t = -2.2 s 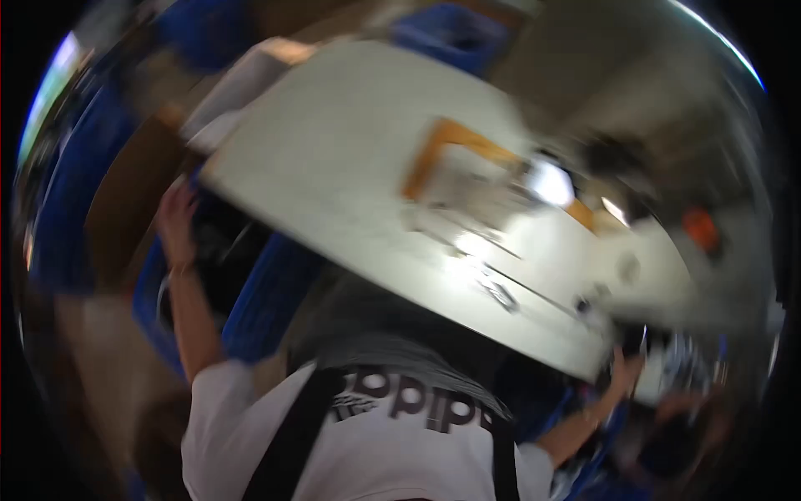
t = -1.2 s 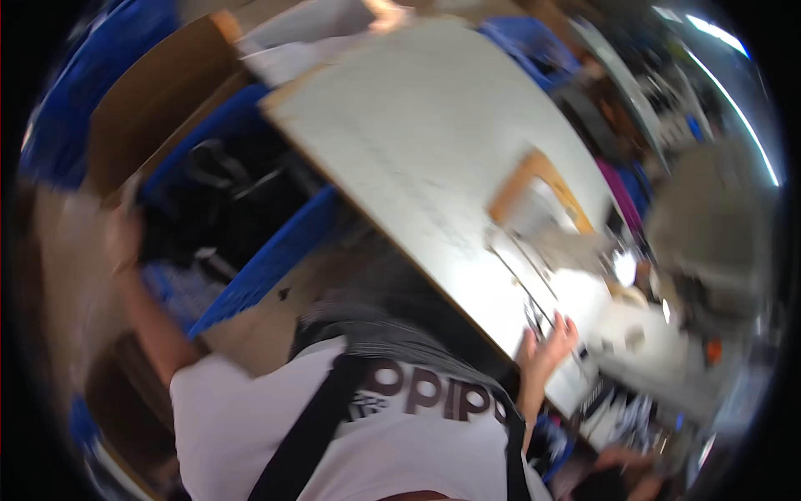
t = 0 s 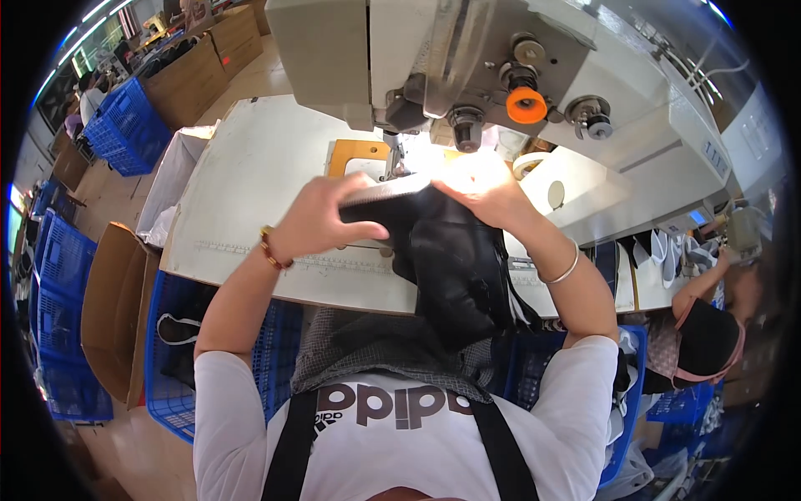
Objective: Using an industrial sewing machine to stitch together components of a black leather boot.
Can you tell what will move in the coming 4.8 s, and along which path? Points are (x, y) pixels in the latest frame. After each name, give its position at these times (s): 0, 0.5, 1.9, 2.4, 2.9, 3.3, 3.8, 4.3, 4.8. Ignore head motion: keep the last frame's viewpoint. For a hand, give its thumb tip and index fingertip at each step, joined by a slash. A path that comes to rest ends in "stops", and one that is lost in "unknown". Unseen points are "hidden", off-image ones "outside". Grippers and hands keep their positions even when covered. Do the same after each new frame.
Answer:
black leather boot upper: (444, 257) (424, 221) (440, 249) (443, 245) (446, 252) (443, 243) (453, 244) (459, 230) (477, 227)
left hand: (379, 229)/(367, 196) (385, 121)/(388, 115) (408, 274)/(426, 213) (408, 269)/(433, 227) (407, 266)/(436, 218) (406, 260)/(434, 214) (416, 245)/(436, 217) (431, 225)/(435, 197) (447, 226)/(441, 203)
right hand: (431, 188)/(433, 174) (456, 158)/(459, 155) (462, 175)/(456, 155) (457, 171)/(454, 152) (454, 165)/(451, 149) (455, 167)/(451, 152) (459, 167)/(455, 154) (457, 152)/(452, 141) (481, 151)/(475, 142)

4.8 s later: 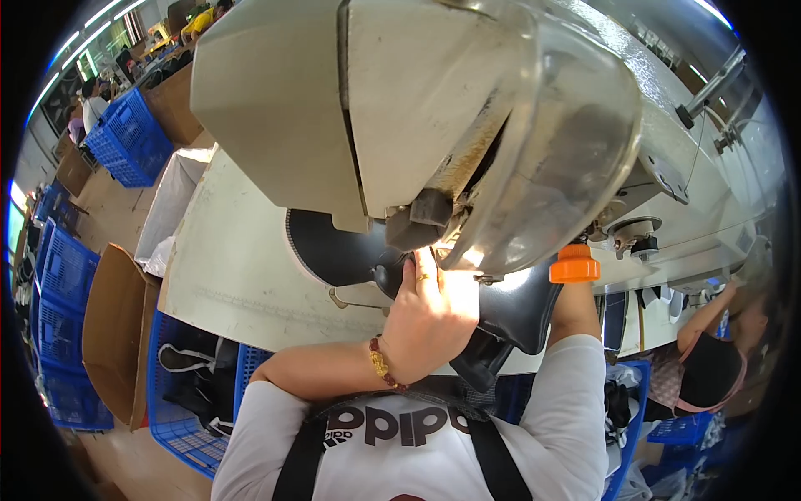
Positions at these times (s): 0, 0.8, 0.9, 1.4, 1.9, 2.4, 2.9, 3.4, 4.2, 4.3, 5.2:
black leather boot upper: (486, 294) (410, 255) (410, 248) (435, 262) (406, 269) (412, 264) (390, 265) (384, 270) (386, 268) (389, 268) (390, 259)
left hand: (454, 298)/(449, 272) (479, 281)/(465, 260) (489, 303)/(467, 271) (307, 220)/(351, 216) (296, 243)/(370, 225) (303, 231)/(356, 207) (307, 250)/(356, 218) (309, 258)/(359, 221) (321, 285)/(363, 246) (324, 282)/(365, 244) (328, 267)/(367, 242)
right hand: (493, 204)/(487, 193) (500, 193)/(495, 186) (497, 187)/(492, 180) (451, 325)/(445, 323) (422, 272)/(440, 243) (405, 291)/(423, 278) (420, 285)/(427, 269) (430, 277)/(451, 278) (465, 255)/(457, 252) (463, 256)/(454, 245) (445, 272)/(428, 255)

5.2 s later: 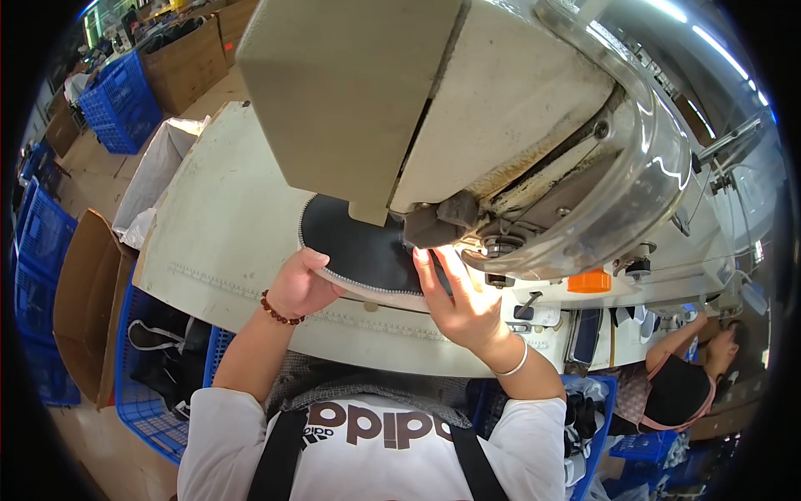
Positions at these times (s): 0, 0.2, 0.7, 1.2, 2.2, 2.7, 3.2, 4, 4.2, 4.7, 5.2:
black leather boot upper: (382, 254) (378, 254) (377, 254) (382, 248) (437, 246) (500, 416) (411, 361) (400, 346) (393, 311) (363, 314) (356, 321)
left hand: (317, 256)/(359, 234) (321, 262)/(349, 231) (325, 267)/(344, 238) (327, 247)/(336, 229) (354, 180)/(372, 161) (376, 158)/(375, 148) (361, 443)/(404, 409) (388, 251)/(377, 244) (396, 227)/(388, 218) (386, 230)/(387, 193) (384, 224)/(389, 203)
right hand: (435, 272)/(422, 253) (451, 266)/(431, 254) (459, 282)/(435, 254) (454, 275)/(439, 246) (513, 273)/(541, 249) (530, 453)/(545, 425) (346, 320)/(359, 318) (463, 333)/(467, 330) (494, 287)/(488, 272) (422, 278)/(407, 261) (419, 282)/(408, 266)

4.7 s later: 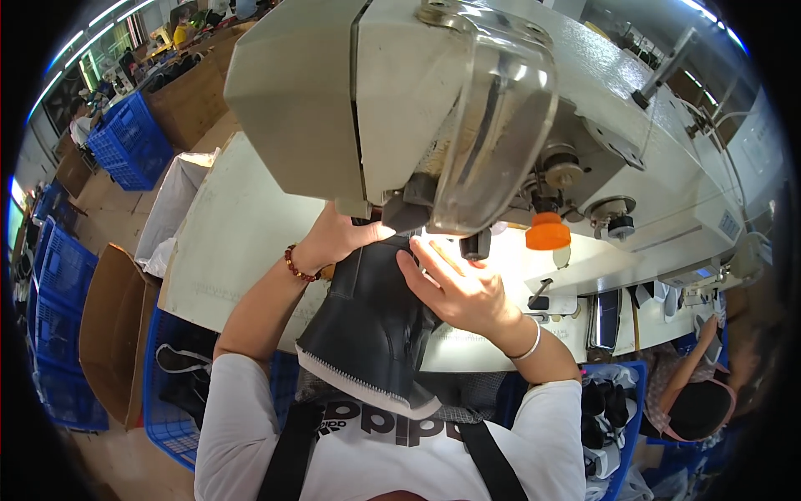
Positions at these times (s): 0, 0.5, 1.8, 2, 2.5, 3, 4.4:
black leather boot upper: (373, 313) (367, 321) (370, 318) (368, 316) (365, 309) (363, 304) (364, 294)
right hand: (425, 273)/(408, 259) (423, 277)/(410, 263) (430, 275)/(416, 260) (427, 275)/(419, 277) (429, 260)/(424, 270) (451, 237)/(423, 228) (444, 267)/(445, 255)

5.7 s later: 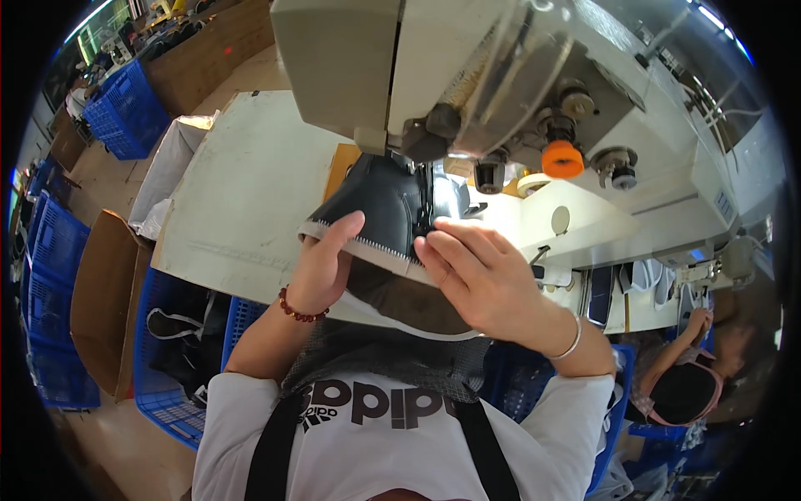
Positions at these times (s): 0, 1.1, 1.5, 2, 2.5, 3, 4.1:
black leather boot upper: (390, 232) (380, 227) (380, 224) (380, 224) (381, 223) stops
left hand: (351, 219)/(361, 200) (357, 234)/(364, 203) (352, 235)/(363, 205) (353, 221)/(362, 198) (353, 207)/(361, 186) (354, 202)/(361, 181) (360, 174)/(365, 154)
right hand: (443, 279)/(426, 246) (437, 276)/(434, 260) (437, 277)/(429, 257) (429, 262)/(422, 240) (430, 257)/(420, 236) (426, 248)/(425, 232) (442, 229)/(432, 211)

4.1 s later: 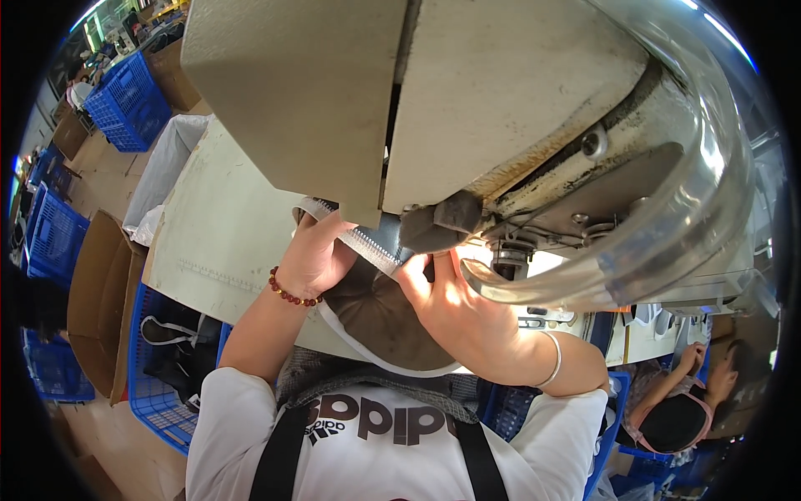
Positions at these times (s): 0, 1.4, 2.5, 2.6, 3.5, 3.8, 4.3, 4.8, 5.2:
black leather boot upper: (376, 263) (396, 267) (384, 267) (383, 266) (380, 267) (380, 266) (379, 271) (369, 279) (369, 259)
left hand: (356, 211)/(363, 186) (357, 221)/(364, 194) (355, 211)/(367, 184) (355, 211)/(367, 183) (358, 206)/(367, 180) (357, 200)/(369, 176) (357, 194)/(368, 174) (357, 156)/(370, 145) (369, 125)/(375, 118)
right hand: (444, 279)/(435, 262) (436, 340)/(452, 276) (453, 304)/(432, 271) (455, 299)/(437, 266) (454, 306)/(433, 272) (451, 302)/(430, 267) (450, 295)/(425, 247) (401, 319)/(417, 259) (436, 290)/(436, 288)

